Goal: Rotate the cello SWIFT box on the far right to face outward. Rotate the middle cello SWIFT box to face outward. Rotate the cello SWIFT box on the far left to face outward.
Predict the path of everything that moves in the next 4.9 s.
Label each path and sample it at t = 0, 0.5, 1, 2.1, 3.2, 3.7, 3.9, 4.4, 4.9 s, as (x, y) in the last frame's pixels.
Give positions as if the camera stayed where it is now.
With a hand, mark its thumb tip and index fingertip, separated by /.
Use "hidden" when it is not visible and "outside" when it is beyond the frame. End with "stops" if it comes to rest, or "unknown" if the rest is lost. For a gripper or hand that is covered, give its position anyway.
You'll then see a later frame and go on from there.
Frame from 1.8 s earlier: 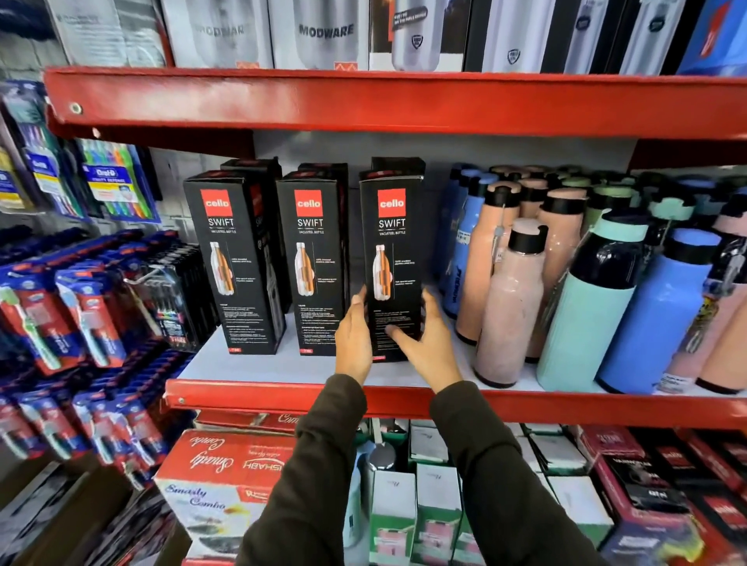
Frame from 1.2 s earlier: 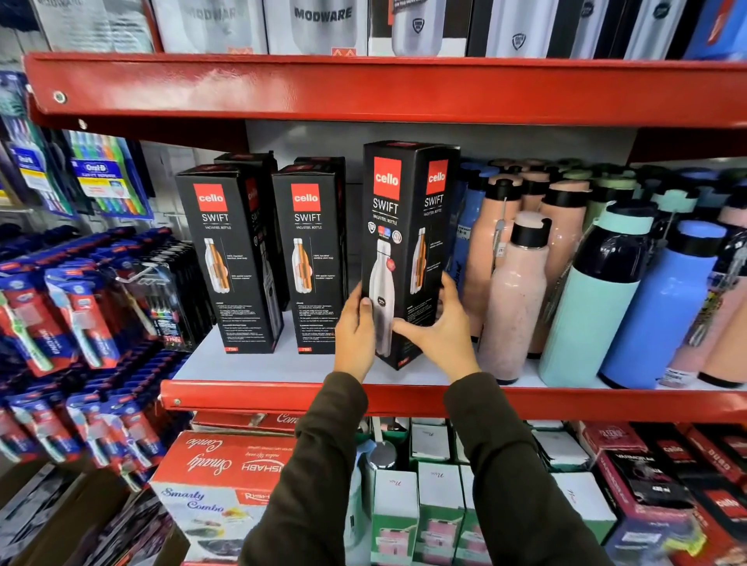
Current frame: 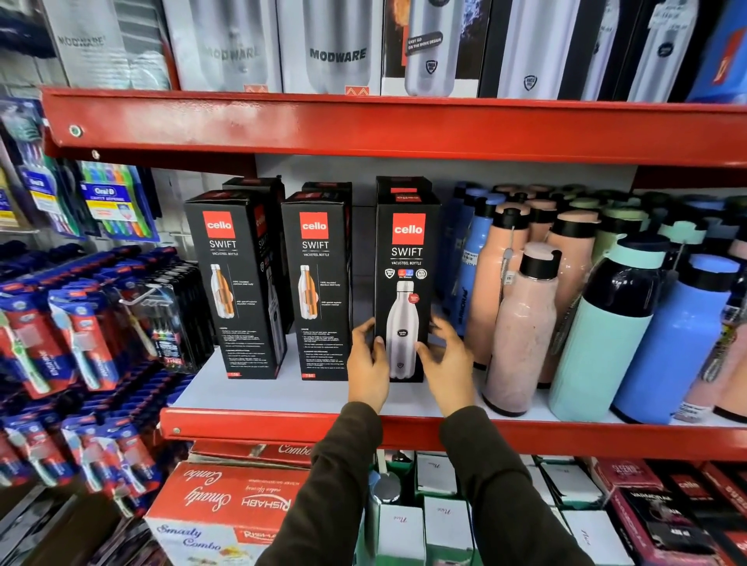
black cello SWIFT bottle box: (237, 286) (237, 286) (237, 286) (237, 286) (237, 286) (237, 286) (241, 284) (219, 279) (221, 280)
left hand: (378, 339)/(374, 321) (317, 327)/(310, 297) (284, 324)/(302, 313) (285, 332)/(290, 321) (283, 338)/(283, 317) (208, 320)/(208, 306) (181, 316)/(222, 310) (156, 327)/(200, 322) (189, 327)/(198, 310)
right hand: (419, 347)/(429, 317) (373, 332)/(374, 309) (326, 361)/(344, 322) (326, 353)/(345, 309) (335, 345)/(347, 314) (255, 346)/(264, 313) (244, 353)/(257, 317) (202, 346)/(249, 302) (218, 347)/(255, 294)

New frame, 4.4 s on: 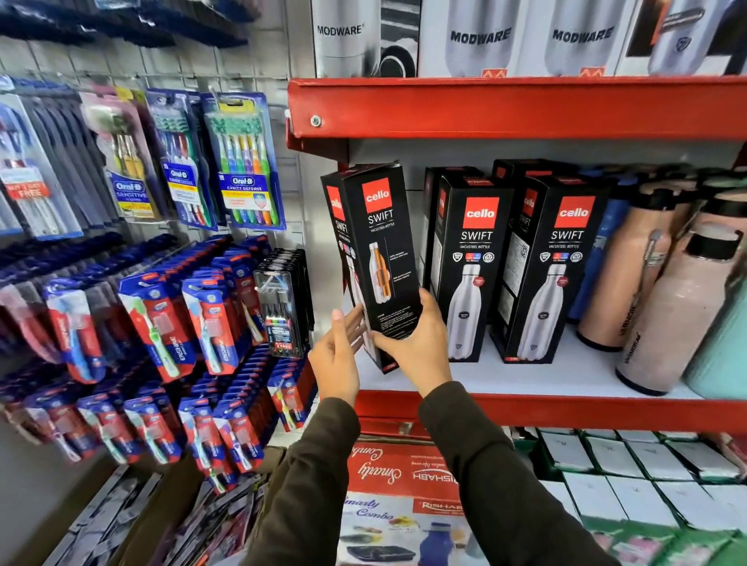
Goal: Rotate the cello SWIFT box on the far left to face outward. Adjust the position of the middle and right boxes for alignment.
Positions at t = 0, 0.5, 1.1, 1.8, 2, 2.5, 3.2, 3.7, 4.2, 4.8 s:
black cello SWIFT bottle box: (469, 270) (469, 270) (469, 270) (469, 270) (469, 270) (469, 270) (469, 270) (463, 270) (476, 288) (479, 291)
black cello SWIFT bottle box: (376, 266) (368, 267) (377, 270) (383, 277) (383, 283) (383, 290) stops
left hand: (339, 312)/(361, 308) (346, 312)/(344, 296) (357, 317)/(356, 302) (357, 324)/(359, 314) (356, 334)/(358, 323) (358, 347)/(362, 332) (463, 322)/(455, 292) (440, 315)/(430, 304) (448, 338)/(440, 324) (451, 354)/(439, 333)
right hand: (368, 331)/(405, 288) (383, 331)/(410, 280) (400, 331)/(407, 298) (406, 321)/(410, 309) (409, 332)/(412, 318) (412, 343)/(414, 329) (489, 320)/(499, 302) (484, 316)/(485, 309) (496, 341)/(491, 329) (510, 354)/(503, 340)

